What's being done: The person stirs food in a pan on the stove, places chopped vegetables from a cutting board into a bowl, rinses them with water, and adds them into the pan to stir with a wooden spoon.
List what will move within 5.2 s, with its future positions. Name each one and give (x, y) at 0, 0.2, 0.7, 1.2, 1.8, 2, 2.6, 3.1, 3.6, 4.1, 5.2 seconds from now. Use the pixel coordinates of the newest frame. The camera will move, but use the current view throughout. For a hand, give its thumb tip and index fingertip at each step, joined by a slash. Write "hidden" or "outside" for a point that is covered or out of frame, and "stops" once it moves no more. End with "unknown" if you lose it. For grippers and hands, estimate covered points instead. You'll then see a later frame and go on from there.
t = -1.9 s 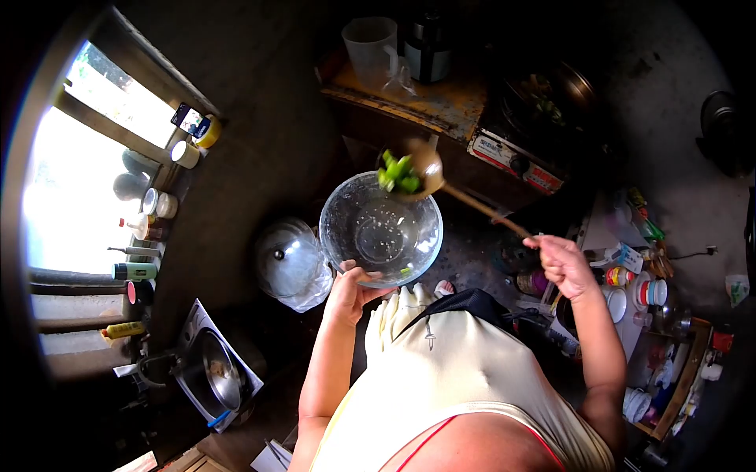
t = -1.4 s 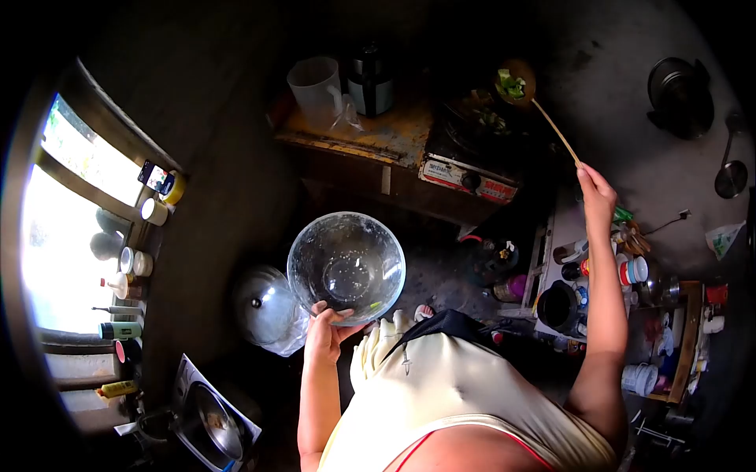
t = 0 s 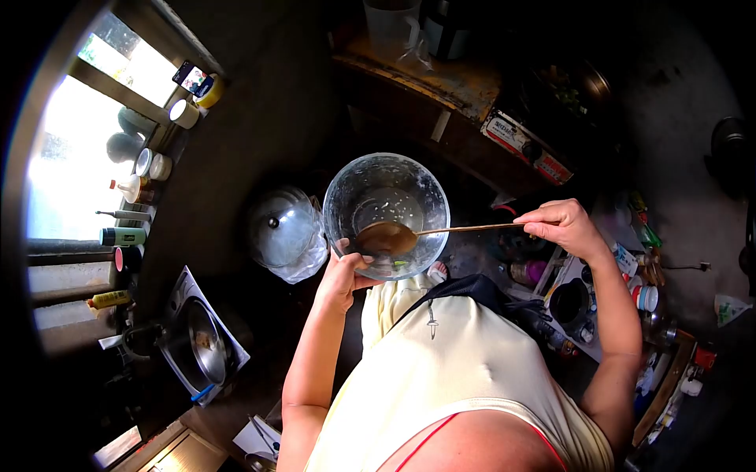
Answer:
long-handled wooden spoon: (419, 232) (421, 236) (415, 239) (414, 235) (413, 249) (419, 238) (420, 211) (427, 212) (431, 219) (427, 221) (417, 220)
left hand: (364, 262)/(361, 242) (360, 261)/(358, 243) (361, 265)/(358, 245) (361, 267)/(361, 246) (362, 267)/(363, 250) (363, 268)/(365, 252) (360, 269)/(363, 254) (364, 267)/(365, 252) (367, 262)/(369, 250) (373, 262)/(374, 252) (372, 267)/(376, 255)
right hand: (530, 225)/(524, 219) (528, 231)/(522, 225) (521, 236)/(513, 233) (515, 238)/(506, 238) (518, 257)/(510, 251) (516, 255)/(509, 246) (514, 244)/(510, 232) (518, 249)/(515, 236) (516, 252)/(513, 241) (518, 252)/(512, 247) (495, 258)/(491, 250)

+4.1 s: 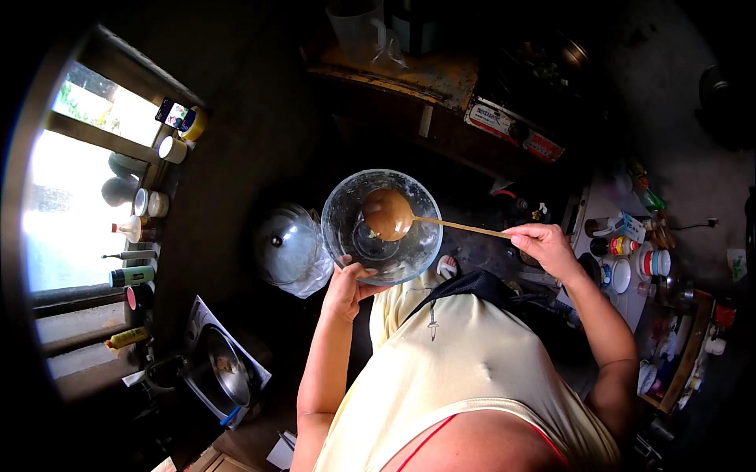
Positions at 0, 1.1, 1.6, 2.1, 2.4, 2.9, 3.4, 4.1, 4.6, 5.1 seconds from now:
long-handled wooden spoon: (419, 219) (408, 220) (408, 231) (408, 232) (405, 233) (393, 235) (383, 243) (386, 250) (407, 213) (598, 79)
right hand: (515, 237)/(508, 233) (491, 247)/(487, 240) (492, 253)/(480, 245) (485, 253)/(471, 256) (473, 259)/(458, 258) (459, 273)/(441, 266) (460, 292)/(442, 281) (471, 299)/(453, 268) (518, 249)/(495, 239) (651, 186)/(640, 162)

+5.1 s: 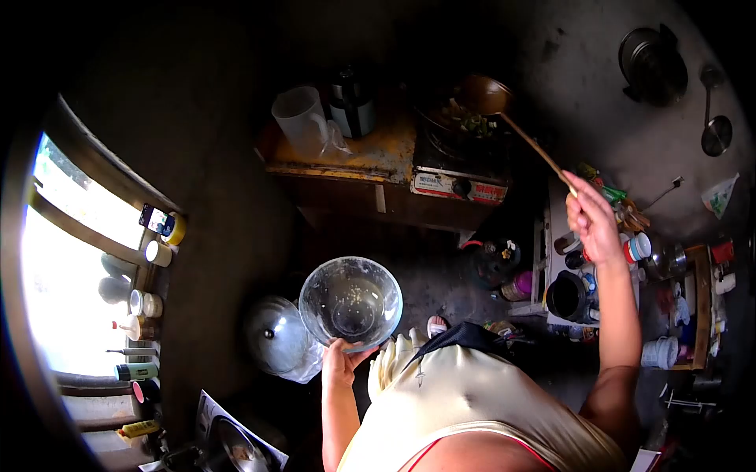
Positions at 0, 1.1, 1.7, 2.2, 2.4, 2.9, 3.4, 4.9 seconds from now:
clear round bowl: (351, 304) (332, 325) (333, 328) (333, 331) (333, 332) (335, 328) (333, 332) (421, 281)
long-handled wooden spoon: (506, 118) (492, 127) (492, 131) (497, 131) (502, 126) (495, 116) (474, 105) (508, 137)
chopped green vegetables: (468, 119) (456, 109) (460, 110) (457, 112) (459, 107) (472, 102) (466, 107) (499, 111)
left hand: (349, 344)/(354, 331) (339, 361)/(346, 351) (340, 364)/(349, 355) (340, 366)/(348, 356) (338, 367)/(348, 357) (344, 368)/(348, 354) (344, 370)/(350, 357) (395, 317)/(392, 306)
right hand: (580, 193)/(565, 176) (542, 147)/(541, 142) (541, 155)/(542, 151) (542, 149)/(540, 144) (560, 140)/(556, 134) (531, 133)/(529, 131) (511, 130)/(510, 133) (470, 299)/(461, 295)

